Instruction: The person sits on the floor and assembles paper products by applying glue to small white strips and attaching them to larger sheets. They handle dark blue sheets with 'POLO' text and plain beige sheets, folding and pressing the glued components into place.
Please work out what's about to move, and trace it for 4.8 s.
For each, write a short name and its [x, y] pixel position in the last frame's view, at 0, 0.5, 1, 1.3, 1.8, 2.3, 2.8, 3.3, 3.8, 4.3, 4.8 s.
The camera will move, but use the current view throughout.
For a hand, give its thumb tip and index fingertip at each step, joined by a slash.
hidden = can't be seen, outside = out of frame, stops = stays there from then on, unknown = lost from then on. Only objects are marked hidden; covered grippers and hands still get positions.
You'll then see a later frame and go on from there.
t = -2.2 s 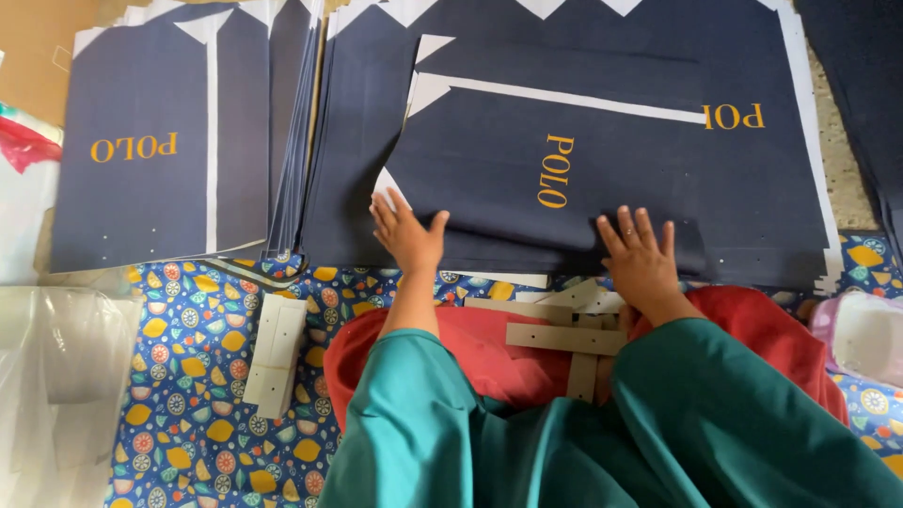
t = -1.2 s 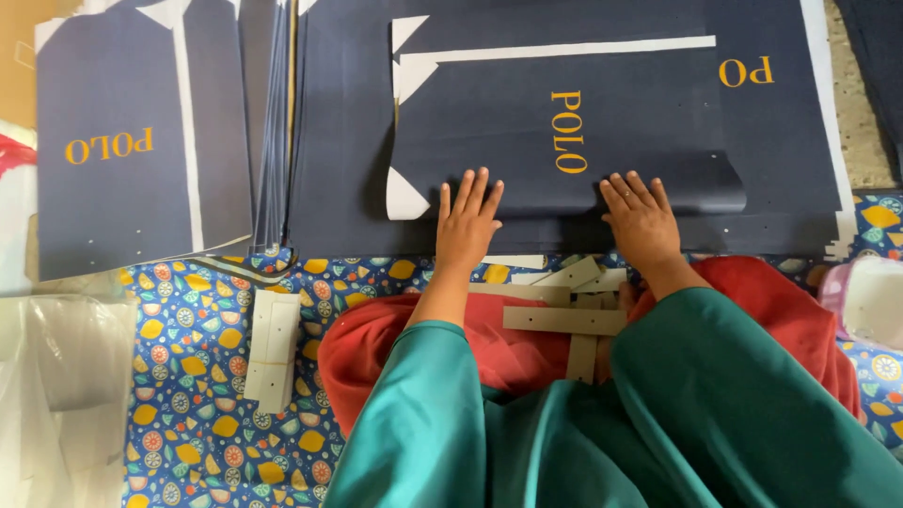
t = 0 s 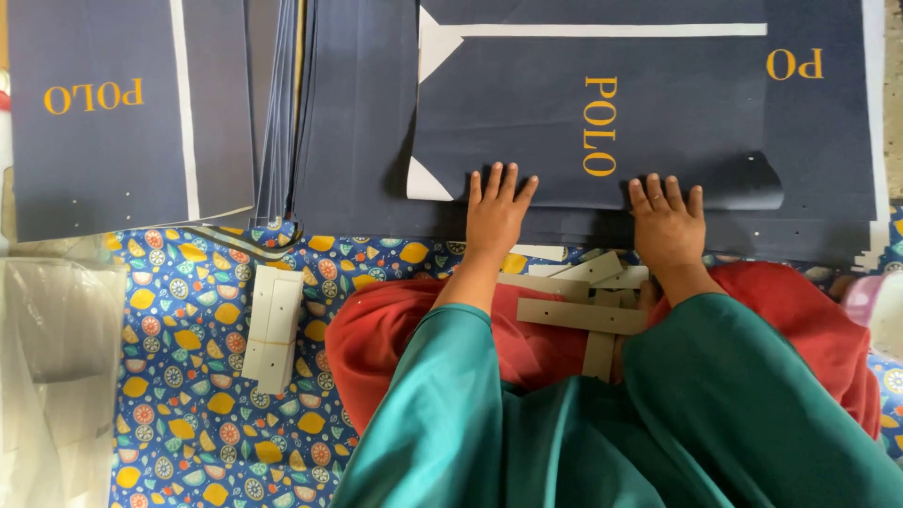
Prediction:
folded navy POLO paper bag: [593, 96] [593, 101] [597, 100] [600, 98] [593, 103] [595, 98] [592, 95] [597, 95] [592, 93] [601, 95] [572, 100]
left hand: [518, 201]/[536, 179] [530, 214]/[536, 184] [506, 205]/[483, 169] [508, 208]/[482, 172] [506, 210]/[479, 174] [507, 209]/[481, 173] [502, 208]/[477, 174] [429, 203]/[390, 185] [400, 209]/[369, 187] [508, 230]/[507, 193] [525, 235]/[518, 194]
right hand: [633, 208]/[635, 179] [624, 216]/[638, 183] [619, 211]/[656, 182] [546, 208]/[570, 176] [707, 208]/[743, 181] [647, 226]/[690, 181] [496, 263]/[514, 212] [502, 262]/[515, 212] [497, 260]/[510, 211] [728, 187]/[744, 185] [688, 209]/[691, 199]

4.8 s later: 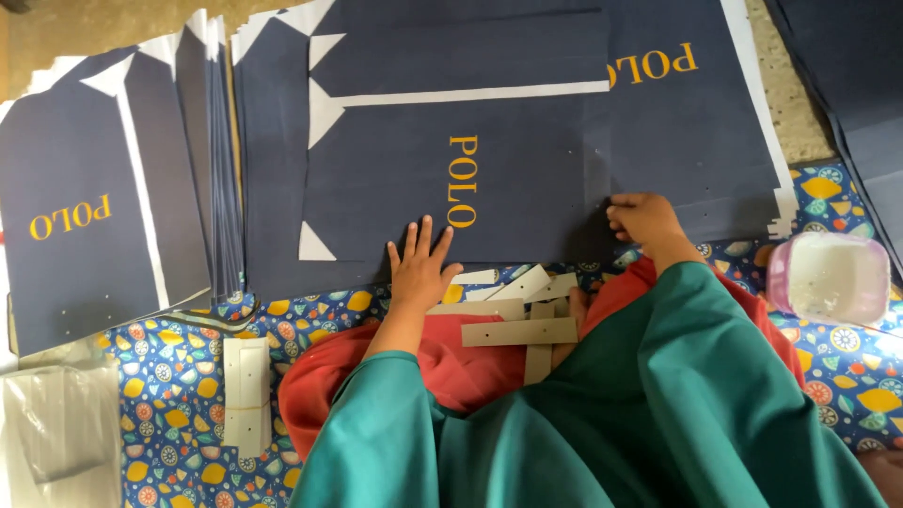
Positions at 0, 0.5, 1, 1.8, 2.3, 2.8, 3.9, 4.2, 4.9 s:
folded navy POLO paper bag: [459, 141] [459, 140] [457, 142] [426, 186] [401, 161] [280, 140] [121, 205] stops
left hand: [460, 264]/[447, 228] [469, 271]/[450, 229] [471, 270]/[450, 229] [415, 280]/[398, 253] [340, 293]/[342, 252] [237, 333]/[253, 283] [240, 311]/[261, 292] [245, 309]/[257, 281] [288, 288]/[256, 279]
right hand: [612, 210]/[616, 199] [617, 211]/[622, 196] [605, 201]/[624, 193] [586, 244]/[590, 250] [595, 225]/[592, 195] [440, 191]/[443, 181] [478, 262]/[474, 233] [493, 282]/[504, 243] [479, 284]/[490, 263]

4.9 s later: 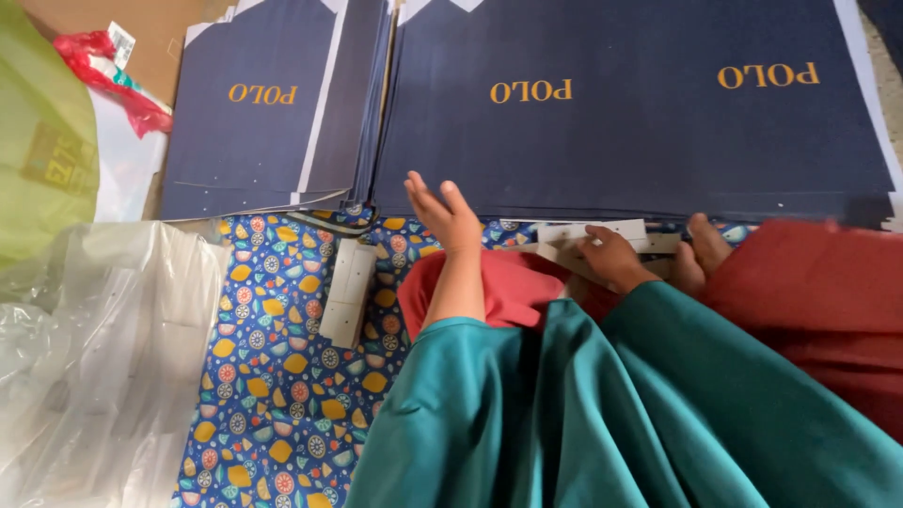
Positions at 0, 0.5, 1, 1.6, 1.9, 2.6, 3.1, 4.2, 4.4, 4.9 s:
large navy POLO sheet with beige back: [635, 96] [635, 96] [635, 96] [635, 96] [635, 96] [635, 96] [635, 96] [608, 111] [609, 91] outside
left hand: [439, 180]/[407, 172] [440, 125]/[425, 86] [542, 220]/[542, 185] [623, 160]/[626, 108] [634, 146]/[631, 105] [664, 189]/[659, 163] [677, 202]/[667, 159] [669, 181]/[676, 179] [687, 132]/[687, 132] outside
right hand: [577, 241]/[587, 228] [608, 234]/[603, 226] [657, 189]/[647, 184] [646, 142]/[645, 154] [627, 177]/[620, 172] [700, 180]/[716, 174] [741, 163]/[783, 187] [713, 172]/[704, 170] [688, 181]/[692, 171] [693, 123]/[775, 66]

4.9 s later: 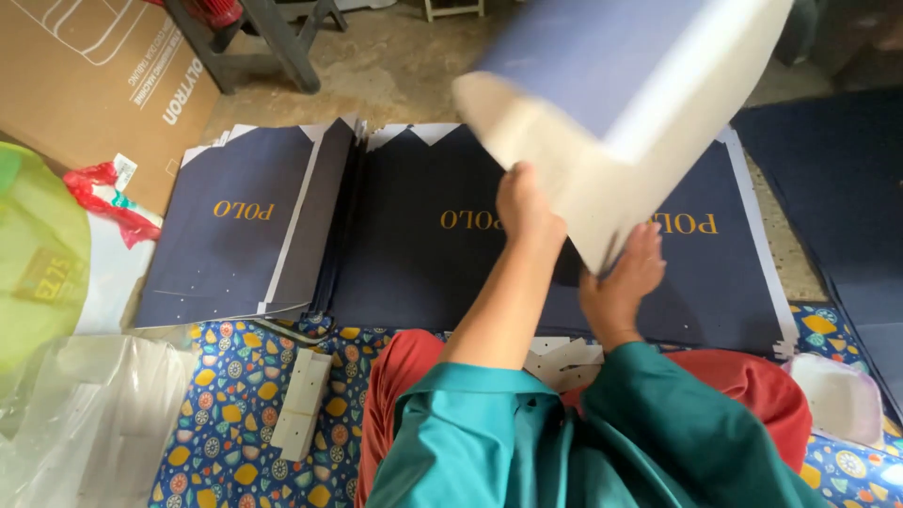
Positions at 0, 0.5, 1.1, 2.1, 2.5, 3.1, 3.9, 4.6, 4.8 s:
large navy POLO sheet with beige back: [621, 92] [556, 153] [559, 203] [563, 198] [573, 200] [574, 203] [590, 204] [589, 218] [589, 218]
white cardboard strip with holes: hidden hidden hidden hidden hidden hidden hidden [572, 351] [576, 329]
left hand: [529, 156]/[536, 153] [499, 252]/[498, 257] [501, 304]/[492, 308] [502, 300]/[497, 306] [499, 298]/[459, 292] [642, 298]/[650, 287] [637, 295]/[647, 281] [564, 350]/[562, 345] [570, 313]/[566, 310]
right hand: [590, 259]/[640, 225] [673, 274]/[653, 240] [652, 317]/[652, 290] [709, 305]/[695, 301] [674, 309]/[667, 296] [668, 298]/[668, 295] [623, 330]/[624, 331] [611, 332]/[612, 328] [601, 333]/[599, 324]

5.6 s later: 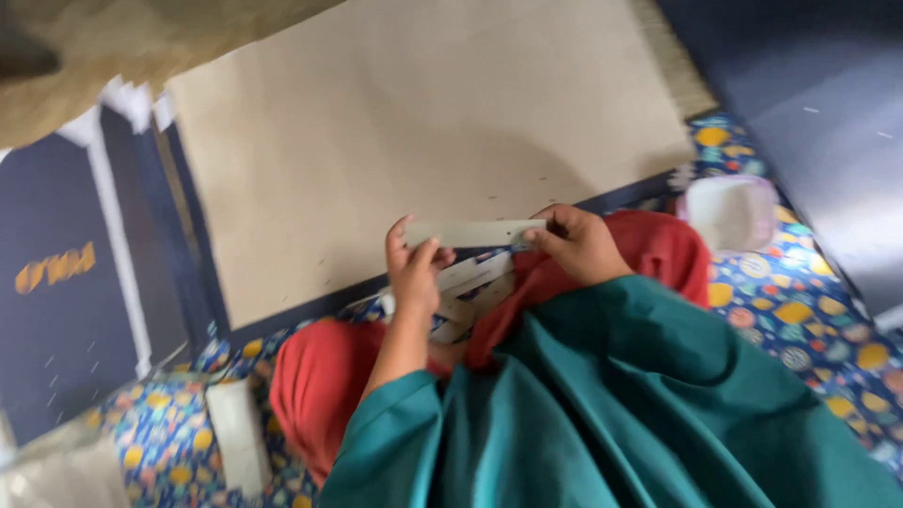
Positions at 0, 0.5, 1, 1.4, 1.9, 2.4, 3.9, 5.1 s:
white cardboard strip with holes: [476, 233] [563, 245] [610, 265] [615, 266] [615, 264] [574, 230] [521, 213] [521, 214]
glue applicator stick: hidden [777, 262] [772, 249] [772, 256] [797, 267] [607, 276] [540, 281] [535, 279]
left hand: [436, 239]/[416, 223] [514, 262]/[508, 254] [551, 273]/[550, 256] [560, 282]/[560, 263] [556, 281]/[559, 263] [513, 263]/[522, 244] [459, 262]/[467, 245] [458, 265]/[465, 246]
right hand: [535, 234]/[537, 225] [771, 269]/[812, 262] [785, 250]/[787, 249] [788, 258]/[783, 261] [813, 264]/[797, 280] [632, 292]/[620, 282] [563, 295]/[552, 294] [563, 292]/[550, 292]

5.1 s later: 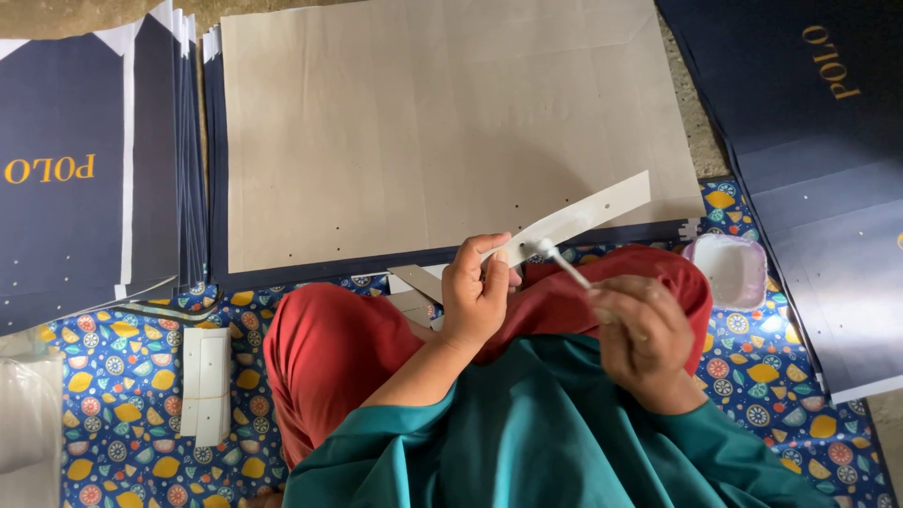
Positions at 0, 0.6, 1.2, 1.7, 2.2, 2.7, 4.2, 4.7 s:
white cardboard strip with holes: [571, 222] [561, 223] [556, 233] [550, 231] [549, 227] [548, 225] [464, 212] [457, 208]
glue applicator stick: [581, 279] [566, 282] [629, 241] [622, 242] [623, 238] [606, 242] [621, 246] [620, 243]
left hand: [499, 256]/[511, 239] [490, 256]/[501, 241] [489, 257]/[504, 243] [486, 255]/[500, 239] [484, 253]/[497, 237] [483, 252]/[494, 234] [439, 227]/[411, 208] [453, 285]/[459, 287]
right hand: [605, 296]/[592, 294] [588, 299]/[577, 299] [648, 252]/[634, 254] [635, 253]/[622, 254] [636, 248]/[622, 249] [617, 255]/[608, 257] [646, 251]/[633, 255] [648, 249]/[635, 253]

